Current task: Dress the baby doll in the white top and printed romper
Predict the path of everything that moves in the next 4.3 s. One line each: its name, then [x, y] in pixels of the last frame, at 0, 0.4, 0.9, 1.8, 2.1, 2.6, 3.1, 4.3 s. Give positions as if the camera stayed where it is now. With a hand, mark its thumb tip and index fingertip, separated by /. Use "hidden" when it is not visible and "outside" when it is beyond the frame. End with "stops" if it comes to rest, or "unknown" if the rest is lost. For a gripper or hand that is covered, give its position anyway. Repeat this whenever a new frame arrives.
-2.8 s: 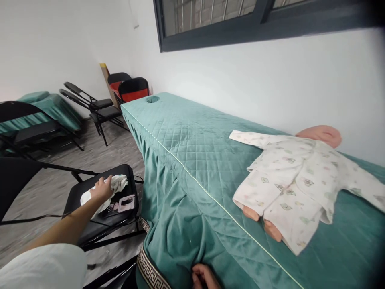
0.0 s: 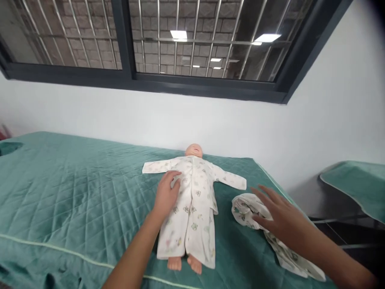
left hand: [179, 180]/[183, 174] [191, 158]/[196, 156] [190, 159]/[196, 157] [190, 159]/[196, 158] [191, 166]/[195, 164] [192, 165]/[195, 164] [191, 166]/[196, 164] [194, 173]/[192, 177]
right hand: [249, 210]/[246, 189] [198, 160]/[196, 155] [198, 161]/[195, 159] [199, 163]/[197, 160] [198, 168]/[196, 166] [196, 167]/[195, 166] [197, 166]/[196, 167] [200, 166]/[197, 174]

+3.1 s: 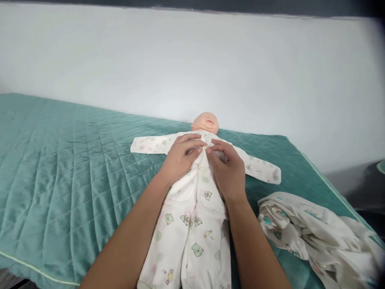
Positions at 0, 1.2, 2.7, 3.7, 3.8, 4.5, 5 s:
printed baby jacket: [202, 170] [202, 172] [201, 172] [201, 173] [201, 173] [170, 157] [162, 154]
left hand: [200, 148]/[209, 146] [204, 163]/[201, 168] [196, 168]/[200, 172] [204, 167]/[212, 164] [205, 169]/[211, 163] [167, 136]/[164, 133] [152, 141]/[154, 135]
right hand: [210, 150]/[209, 151] [218, 151]/[210, 164] [200, 173]/[203, 173] [208, 162]/[208, 158] [206, 163]/[208, 157] [209, 156]/[208, 152] [231, 153]/[232, 148]

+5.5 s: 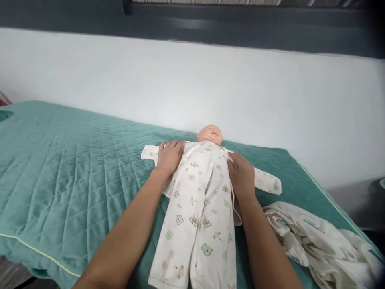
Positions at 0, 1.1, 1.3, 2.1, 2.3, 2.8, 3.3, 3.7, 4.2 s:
printed baby jacket: [171, 177] [168, 173] [167, 173] [170, 169] [174, 170] [174, 173] [174, 171] [171, 170] [247, 167]
baby doll: [202, 178] [202, 178] [202, 178] [205, 169] [214, 172] [211, 173] [211, 173] [207, 168] [207, 168]
left hand: [182, 147]/[185, 143] [174, 156]/[178, 142] [173, 155]/[176, 141] [166, 144]/[170, 139] [162, 146]/[168, 142] [174, 149]/[176, 135] [175, 151]/[178, 140] [170, 149]/[174, 138] [181, 146]/[187, 141]
right hand: [230, 161]/[224, 153] [237, 175]/[234, 162] [234, 159]/[229, 150] [177, 151]/[179, 146] [191, 147]/[190, 144] [180, 149]/[180, 143] [247, 163]/[243, 174] [232, 163]/[229, 164] [235, 165]/[232, 161]

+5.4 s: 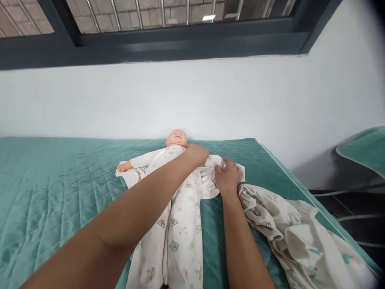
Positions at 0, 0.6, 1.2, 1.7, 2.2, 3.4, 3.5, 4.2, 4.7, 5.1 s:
printed baby pants: [171, 225] [171, 225] [171, 225] [171, 225] [171, 225] [162, 220] [162, 219] [159, 222] [163, 222] [165, 221]
baby doll: [173, 167] [168, 165] [163, 163] [167, 168] [169, 171] stops
left hand: [199, 163]/[204, 159] [200, 160]/[203, 153] [193, 156]/[198, 153] [199, 161]/[204, 158] [159, 162]/[158, 151] [160, 161]/[165, 157] [159, 161]/[165, 159] [162, 165]/[164, 165] [168, 167]/[163, 158] [168, 167]/[164, 160]
right hand: [219, 166]/[222, 159] [223, 165]/[221, 159] [229, 161]/[233, 157] [237, 157]/[239, 157] [184, 167]/[186, 154] [179, 164]/[181, 155] [180, 164]/[182, 155] [172, 173]/[181, 153] [169, 181]/[179, 152] [167, 184]/[175, 156]

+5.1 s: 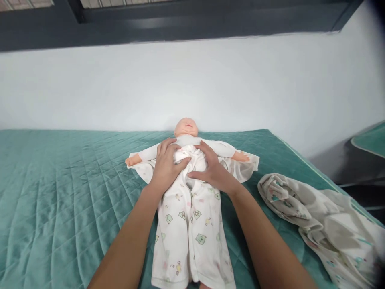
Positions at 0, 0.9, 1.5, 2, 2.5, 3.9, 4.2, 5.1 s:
printed baby pants: [190, 214] [191, 216] [189, 224] [188, 235] [187, 243] [191, 225] [192, 235] [193, 246]
left hand: [187, 158]/[182, 150] [193, 163]/[186, 161] [192, 164]/[181, 168] [172, 182]/[167, 181] [172, 184]/[168, 183] [175, 192]/[173, 194] [178, 194]/[174, 195] [182, 229]/[177, 227]
right hand: [188, 175]/[194, 146] [190, 175]/[196, 157] [191, 170]/[200, 175] [194, 172]/[201, 175] [202, 200]/[207, 208] [201, 174]/[203, 178] [201, 191]/[207, 198] [202, 206]/[207, 214]

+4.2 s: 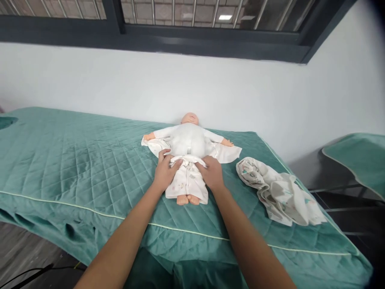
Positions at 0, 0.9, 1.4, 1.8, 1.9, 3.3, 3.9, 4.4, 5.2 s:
printed baby pants: [188, 178] [190, 181] [188, 181] [187, 182] [187, 182] [169, 222] hidden outside [171, 161]
left hand: [180, 160]/[177, 162] [182, 179]/[178, 179] [181, 177]/[176, 177] [182, 193]/[176, 184] [183, 205]/[176, 186] outside/[137, 262] unknown
right hand: [196, 161]/[200, 167] [196, 168]/[198, 174] [194, 176]/[198, 185] [184, 203]/[190, 185] [183, 202]/[190, 186] [192, 217]/[205, 210] unknown

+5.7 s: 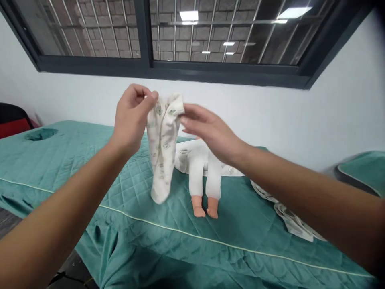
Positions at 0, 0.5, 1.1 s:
printed baby pants: [163, 144] [171, 197] [171, 197]
baby doll: [203, 161] [203, 161] [201, 151]
left hand: [159, 94]/[153, 100] [188, 174]/[184, 177] [201, 151]/[202, 152]
right hand: [176, 120]/[170, 107] [208, 177]/[201, 170] unknown

